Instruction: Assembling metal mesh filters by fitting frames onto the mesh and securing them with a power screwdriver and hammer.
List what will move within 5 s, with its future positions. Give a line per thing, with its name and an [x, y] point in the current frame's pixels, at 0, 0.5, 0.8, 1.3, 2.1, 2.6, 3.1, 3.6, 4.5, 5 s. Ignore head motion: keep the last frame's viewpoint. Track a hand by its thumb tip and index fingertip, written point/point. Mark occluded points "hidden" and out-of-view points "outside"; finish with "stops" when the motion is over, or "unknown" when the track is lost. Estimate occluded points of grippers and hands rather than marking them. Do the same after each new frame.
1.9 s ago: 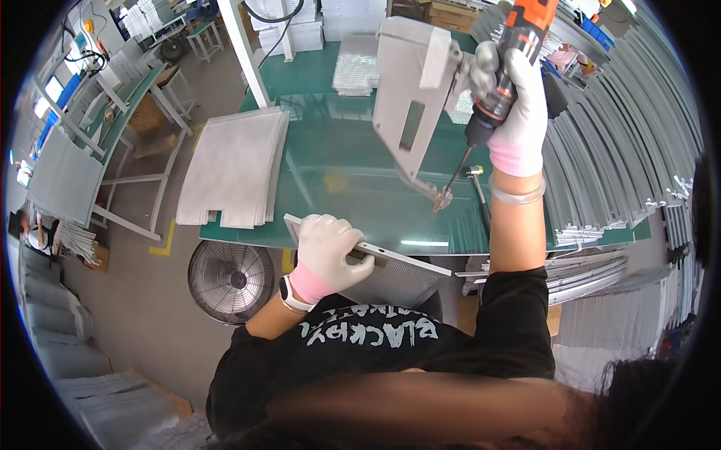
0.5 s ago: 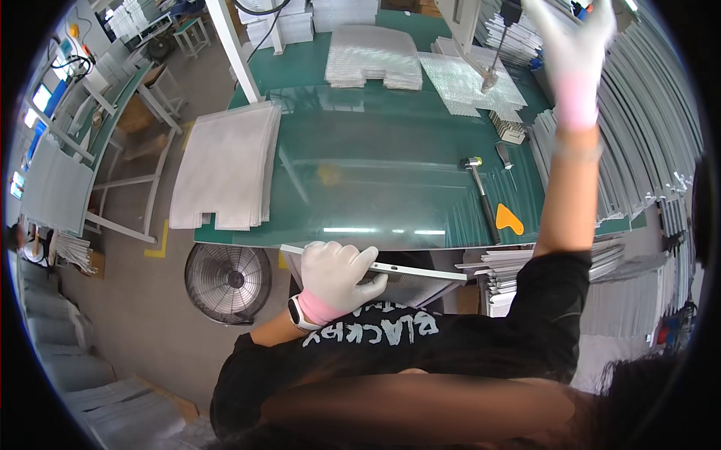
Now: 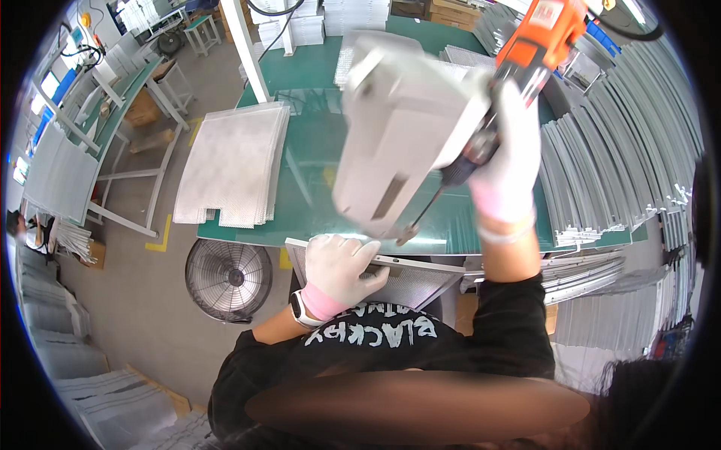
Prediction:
orange power screwdriver with screw feeder: [467, 124] [449, 139] [433, 159] [443, 158] [462, 171] [475, 195] [520, 53] [575, 25] [517, 25] [517, 25]
framed metal mesh filter: [389, 280] [395, 282] [395, 286] [395, 289] [388, 294] [390, 298] [376, 269] [373, 183] [525, 374] [512, 350]
fine gray notched mesh sheet: [233, 164] [233, 164] [233, 164] [233, 164] [233, 164] [233, 164] [233, 164] [233, 164] [236, 157] [206, 119]
left hand: [382, 267]/[377, 250] [387, 268]/[387, 250] [392, 271]/[398, 252] [391, 276]/[402, 253] [392, 280]/[404, 261] [395, 285]/[382, 272] [381, 217]/[374, 207] [379, 100]/[364, 96] [239, 222]/[237, 190] [174, 160]/[173, 135]
right hand: [497, 82]/[486, 61] [478, 110]/[481, 86] [437, 163]/[457, 110] [463, 149]/[458, 109] [456, 173]/[456, 136] [463, 179]/[454, 149] [542, 33]/[544, 22] [564, 57]/[587, 30] [523, 417]/[516, 419] [508, 391]/[500, 393]

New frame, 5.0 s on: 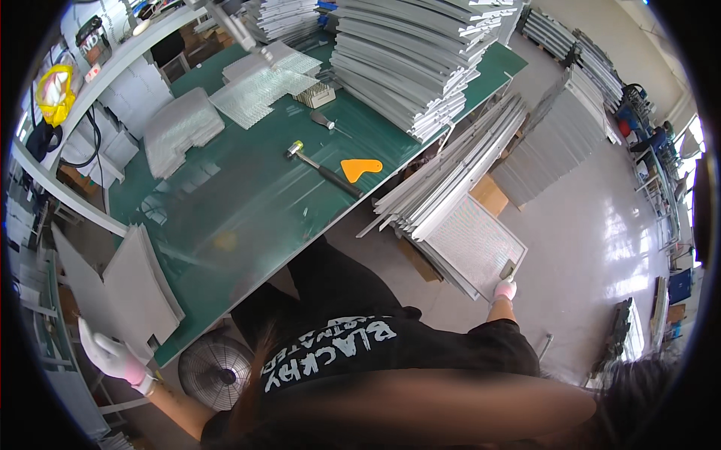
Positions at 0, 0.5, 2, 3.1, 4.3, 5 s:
framed metal mesh filter: [475, 245] [467, 242] [312, 225] stops
fine gray notched mesh sheet: [90, 292] [214, 245] [208, 223] [226, 228] [211, 223] hidden
silver notched mesh sheet: hidden hidden [196, 196] [225, 225] [209, 222] hidden
silver notched mesh sheet: hidden hidden hidden [246, 89] [187, 199] [224, 219]
left hand: [94, 332]/[83, 318] [301, 253]/[281, 231] [170, 261]/[160, 248] [222, 275]/[196, 271] [195, 259]/[180, 244] [223, 262]/[198, 252]
right hand: [511, 274]/[507, 281] [500, 261]/[511, 256] [269, 171]/[266, 153] [270, 215]/[263, 191] [248, 219]/[225, 181] [266, 218]/[265, 187]

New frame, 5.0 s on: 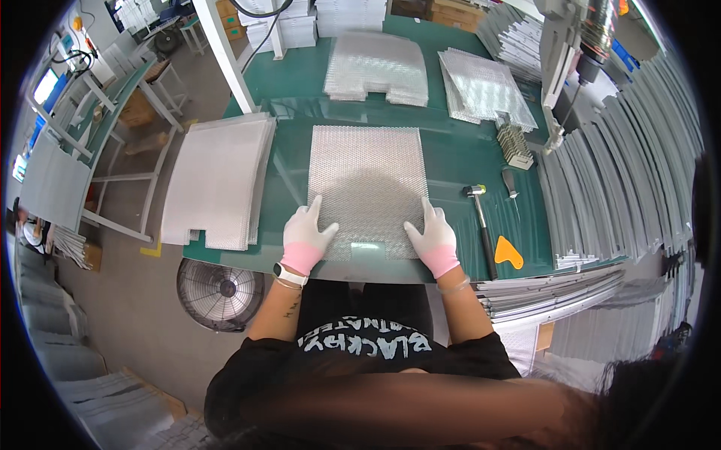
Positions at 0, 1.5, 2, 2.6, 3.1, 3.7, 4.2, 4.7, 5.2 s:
silver notched mesh sheet: [367, 189] [371, 212] [370, 212] [369, 221] [367, 222] [365, 222] [365, 222] [381, 231] [382, 241]
small gray-green latch plate: hidden [372, 299] [378, 288] [378, 292] [379, 295] [371, 290] [370, 288] [405, 296] [407, 309]
left hand: [336, 226]/[318, 196] [377, 307]/[385, 291] [351, 274]/[362, 276] [349, 286]/[360, 287] [349, 288]/[361, 288] [363, 293]/[371, 299] [363, 297]/[371, 294] [400, 279]/[416, 246] [410, 294]/[419, 267]
right hand: [408, 225]/[428, 198] [377, 323]/[388, 314] [384, 292]/[378, 291] [386, 294]/[381, 297] [384, 298]/[380, 299] [388, 290]/[382, 290] [392, 284]/[386, 290] [420, 291]/[403, 291] [423, 291]/[416, 289]

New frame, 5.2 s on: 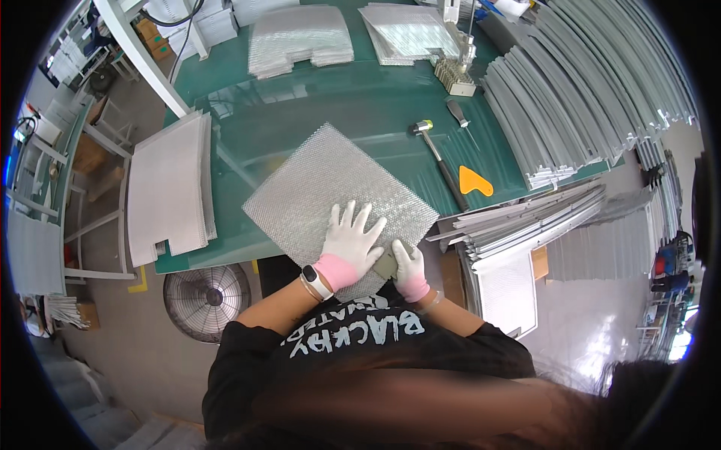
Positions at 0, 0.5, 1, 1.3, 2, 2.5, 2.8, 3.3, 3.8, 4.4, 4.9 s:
silver notched mesh sheet: [338, 202] [314, 163] [310, 165] [310, 165] [310, 165] [306, 138] [302, 123] [313, 136] [308, 141] [306, 133] [271, 115]
small gray-green latch plate: [385, 265] [334, 204] [330, 210] [330, 210] [330, 210] [301, 186] [299, 167] [316, 181] [320, 185] [326, 200] [300, 217]
bendable aluminum frame strip: hidden hidden [399, 241] [344, 252] [409, 270] [393, 262] [391, 261] [401, 248] [404, 248] [407, 261] [395, 263]
left hand: [380, 248]/[382, 218] [360, 244]/[368, 233] [345, 250]/[358, 241] [163, 265]/[185, 256] [324, 276]/[300, 252] [357, 177]/[365, 175] [351, 153]/[355, 151] [362, 174]/[376, 172] [251, 197]/[250, 178] [247, 221]/[227, 192] [220, 254]/[191, 226]
right hand: [394, 242]/[387, 243] [431, 246]/[431, 236] [341, 296]/[328, 277] [512, 220]/[494, 211] [390, 166]/[382, 174] [387, 228]/[386, 204] [384, 228]/[380, 205] [374, 167]/[372, 151] [373, 172]/[375, 169] [389, 189]/[388, 179] [373, 202]/[369, 177]

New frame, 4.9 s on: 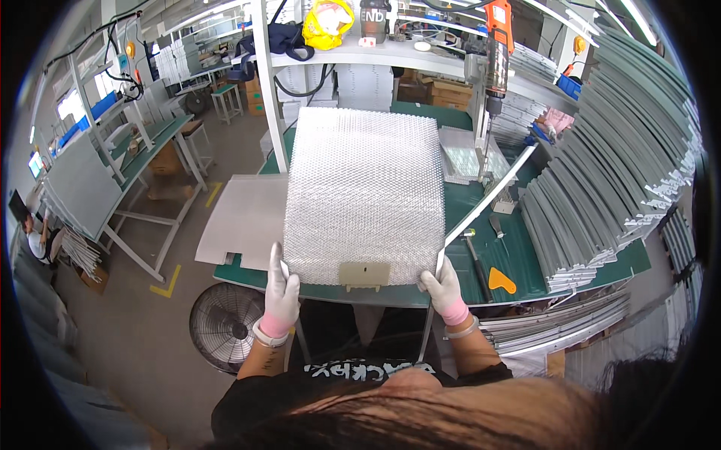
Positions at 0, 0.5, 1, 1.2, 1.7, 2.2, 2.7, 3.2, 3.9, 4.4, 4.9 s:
silver notched mesh sheet: [365, 193] [393, 93] [383, 160] [382, 181] [384, 193] [378, 225] [382, 267] [372, 342] [373, 256] [378, 273] [377, 327]
small gray-green latch plate: [364, 273] [378, 197] [376, 236] [373, 250] [374, 258] [370, 270] hidden hidden hidden [368, 249] [368, 273]
bendable aluminum frame strip: [429, 321] [441, 269] [428, 274] [428, 270] [426, 263] [426, 261] [440, 248] [444, 304] [447, 240] [434, 243] [438, 279]
left hand: [294, 275]/[280, 245] [304, 186]/[306, 170] [325, 230]/[325, 219] [317, 232]/[321, 209] [315, 212]/[315, 193] [314, 229]/[315, 208] [290, 290]/[316, 271] [384, 305]/[400, 287] [285, 222]/[316, 226] [309, 287]/[314, 285] [328, 293]/[335, 281]
right hand: [422, 273]/[423, 256] [450, 195]/[459, 209] [436, 232]/[436, 221] [443, 231]/[443, 218] [458, 210]/[459, 206] [452, 222]/[448, 212] [474, 242]/[469, 247] [468, 362]/[464, 340] [472, 236]/[468, 238] [474, 263]/[464, 259] [476, 317]/[465, 309]

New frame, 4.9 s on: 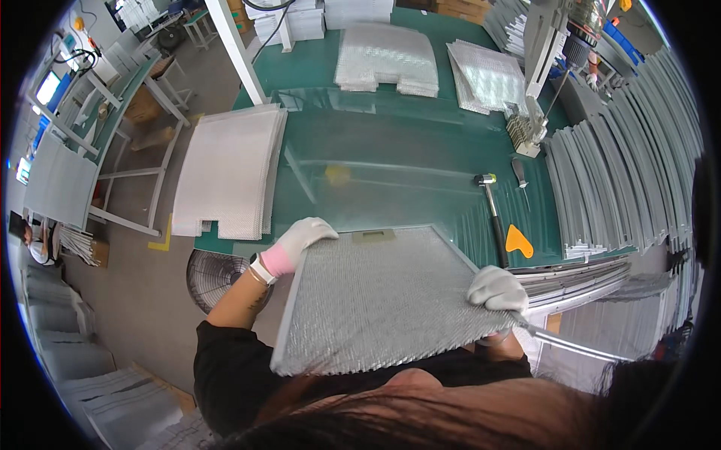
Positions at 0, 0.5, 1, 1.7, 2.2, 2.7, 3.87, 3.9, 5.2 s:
silver notched mesh sheet: [383, 304] [381, 168] [380, 157] [377, 182] [371, 178] [368, 187] [360, 184] [358, 183] [347, 168]
small gray-green latch plate: [373, 236] [374, 220] [372, 218] [368, 224] [369, 231] [368, 238] [354, 242] [354, 241] [294, 162]
bendable aluminum frame strip: [457, 253] [451, 210] [450, 207] [446, 216] [457, 205] [466, 209] [456, 216] [454, 215] [354, 134]
black-handled mallet hammer: [495, 217] [495, 217] [495, 217] [495, 217] [495, 217] [495, 217] [495, 217] [495, 217] [539, 213]
left hand: [326, 251]/[334, 236] [333, 220]/[312, 199] [328, 217]/[307, 197] [276, 154]/[277, 146] [270, 137]/[275, 130] [274, 139]/[276, 129] [287, 124]/[261, 108] [284, 123]/[261, 106] [472, 196]/[486, 168]
right hand: [497, 327]/[486, 308] [493, 142]/[492, 154] [486, 131]/[486, 145] [484, 150]/[483, 146] [480, 144]/[502, 94] [486, 159]/[454, 129] [411, 139]/[359, 114] [411, 138]/[359, 113] [534, 245]/[542, 214]

